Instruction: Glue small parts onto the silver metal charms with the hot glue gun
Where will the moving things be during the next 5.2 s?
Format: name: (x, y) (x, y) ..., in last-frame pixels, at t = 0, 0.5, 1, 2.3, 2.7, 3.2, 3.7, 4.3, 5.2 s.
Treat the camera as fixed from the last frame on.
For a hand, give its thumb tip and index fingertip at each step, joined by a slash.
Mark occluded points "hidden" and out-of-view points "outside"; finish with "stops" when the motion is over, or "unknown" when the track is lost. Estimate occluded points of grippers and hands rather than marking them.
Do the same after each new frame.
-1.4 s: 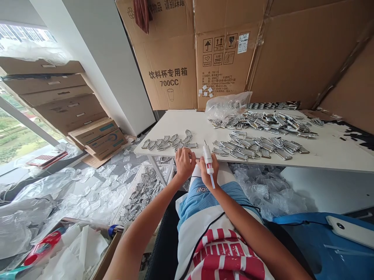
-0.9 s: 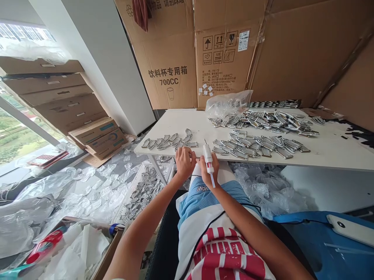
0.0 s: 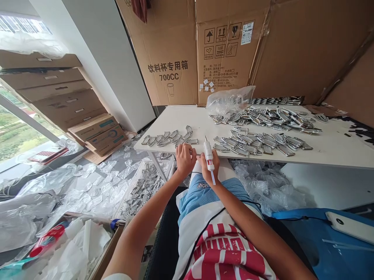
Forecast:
silver metal charm: hidden hidden hidden (196, 155) (197, 150) (198, 145) (197, 145) (193, 135) (195, 136)
left hand: (192, 150)/(193, 153) (193, 149)/(193, 153) (194, 150)/(194, 153) (199, 153)/(200, 153) (205, 159)/(216, 149) (200, 153)/(205, 152) (199, 148)/(197, 144) (193, 137)/(189, 136) (194, 138)/(192, 137)
right hand: (202, 153)/(205, 158) (204, 153)/(207, 159) (204, 155)/(207, 160) (204, 153)/(205, 158) (201, 155)/(199, 158) (200, 154)/(198, 159) (204, 150)/(203, 156) (195, 153)/(196, 161) (197, 153)/(202, 168)

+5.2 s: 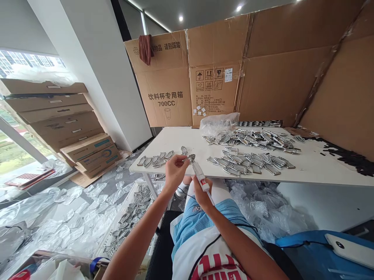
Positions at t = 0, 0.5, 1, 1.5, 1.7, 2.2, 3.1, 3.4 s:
silver metal charm: (191, 158) (188, 158) (185, 155) (169, 149) (169, 152) (179, 155) (186, 158) (186, 157)
left hand: (190, 160)/(188, 158) (186, 159)/(187, 159) (182, 156)/(181, 155) (177, 153)/(172, 152) (178, 153)/(174, 154) (186, 158)/(181, 155) (189, 161)/(185, 157) (189, 161)/(186, 157)
right hand: (193, 174)/(199, 190) (192, 173)/(190, 184) unknown

